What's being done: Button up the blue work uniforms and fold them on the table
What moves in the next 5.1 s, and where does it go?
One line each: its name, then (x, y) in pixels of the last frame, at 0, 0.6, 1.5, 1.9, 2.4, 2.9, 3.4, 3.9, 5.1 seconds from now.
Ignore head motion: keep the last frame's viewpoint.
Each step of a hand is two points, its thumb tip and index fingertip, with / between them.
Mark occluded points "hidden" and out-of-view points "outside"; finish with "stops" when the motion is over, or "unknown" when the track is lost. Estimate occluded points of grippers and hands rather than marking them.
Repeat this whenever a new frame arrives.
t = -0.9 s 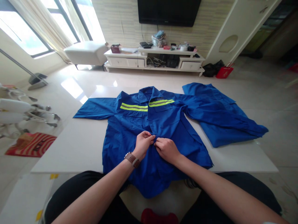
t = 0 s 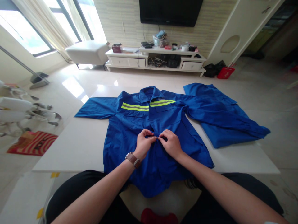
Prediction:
left hand: (158, 138)/(152, 135) (156, 136)/(150, 134) (158, 137)/(157, 140) (159, 137)/(157, 139) (157, 139)/(156, 140) stops

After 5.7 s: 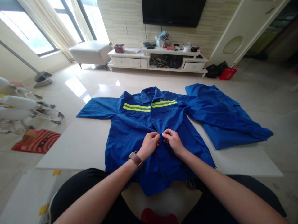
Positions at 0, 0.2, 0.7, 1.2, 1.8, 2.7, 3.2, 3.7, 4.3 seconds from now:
blue work jacket with reflective stripes: (157, 131) (157, 132) (157, 132) (157, 132) (154, 135) (155, 135) (156, 137) stops
left hand: (161, 135)/(159, 141) (161, 135)/(159, 142) (162, 139)/(158, 144) (154, 150)/(153, 145) (157, 153)/(157, 156) (151, 138)/(152, 135) (152, 138)/(152, 137) (153, 132)/(154, 132) (155, 135)/(155, 135)
right hand: (162, 134)/(163, 136) (162, 134)/(164, 136) (162, 134)/(163, 135) (164, 137)/(161, 134) (163, 142)/(159, 138) (164, 144)/(162, 145) (166, 149)/(163, 150) (161, 141)/(159, 140) (163, 136)/(162, 131)

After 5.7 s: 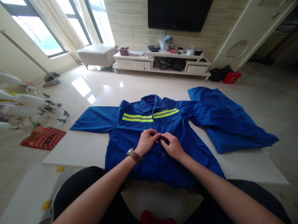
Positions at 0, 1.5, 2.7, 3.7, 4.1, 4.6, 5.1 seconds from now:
blue work jacket with reflective stripes: (159, 139) (158, 140) (158, 139) (158, 147) (158, 149) (161, 149) (161, 150)
left hand: (161, 134)/(159, 135) (159, 133)/(156, 133) (161, 138)/(159, 136) (155, 146)/(157, 147) (158, 149)/(160, 148) (156, 141)/(160, 134) (156, 140)/(159, 137)
right hand: (162, 140)/(158, 138) (162, 141)/(158, 134) (162, 137)/(162, 139) (162, 142)/(158, 137) (161, 141)/(158, 136) (166, 136)/(167, 134) (166, 137)/(165, 133)

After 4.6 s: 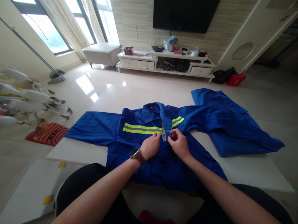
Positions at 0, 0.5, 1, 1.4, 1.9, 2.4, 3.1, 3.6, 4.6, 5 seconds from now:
left hand: (158, 142)/(162, 134) (158, 140)/(161, 137) (158, 136)/(160, 136) (159, 136)/(162, 136) (161, 137)/(163, 136) (162, 134)/(158, 134) (161, 134)/(157, 133) (160, 135)/(156, 133) (159, 134)/(153, 133) (160, 133)/(153, 132)
right hand: (169, 137)/(170, 135) (168, 137)/(167, 133) (168, 138)/(166, 134) (166, 139)/(164, 135) (165, 141)/(160, 136) (163, 145)/(156, 139) (164, 146)/(158, 140) (163, 146)/(156, 134) (164, 146)/(157, 137) (163, 146)/(160, 136)

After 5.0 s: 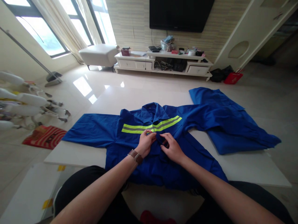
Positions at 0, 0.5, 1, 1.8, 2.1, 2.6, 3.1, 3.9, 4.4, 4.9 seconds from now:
blue work jacket with reflective stripes: (156, 150) (157, 150) (156, 150) (155, 150) (155, 150) (155, 151) (156, 150) (157, 149) (152, 145) (147, 128)
left hand: (158, 133)/(151, 132) (160, 135)/(153, 132) (158, 136)/(152, 133) (160, 135)/(151, 131) (158, 135)/(151, 131) (158, 134)/(153, 132) (158, 135)/(154, 132) (152, 135)/(153, 128) (137, 135)/(135, 124) (138, 122)/(138, 112)
right hand: (162, 146)/(158, 136) (165, 147)/(159, 135) (164, 147)/(158, 137) (163, 149)/(157, 136) (162, 148)/(156, 136) (161, 149)/(156, 136) (161, 149)/(156, 137) (165, 140)/(160, 134) (163, 138)/(161, 129) (158, 116)/(157, 111)

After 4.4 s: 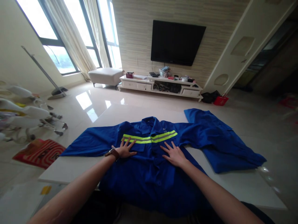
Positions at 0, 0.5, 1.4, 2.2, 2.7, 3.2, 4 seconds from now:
blue work jacket with reflective stripes: (151, 162) (147, 144) (146, 156) (148, 155) (145, 153) (146, 144) (144, 145)
left hand: (138, 152)/(136, 140) (140, 138)/(139, 129) (144, 171)/(151, 158) (144, 150)/(146, 143) (129, 131)/(130, 126) (131, 121)/(131, 118) (145, 157)/(150, 148)
right hand: (163, 155)/(160, 146) (157, 133)/(157, 128) (209, 197)/(204, 191) (262, 143)/(258, 141) (174, 142)/(172, 136) (165, 131)/(165, 126) (142, 126)/(142, 122)

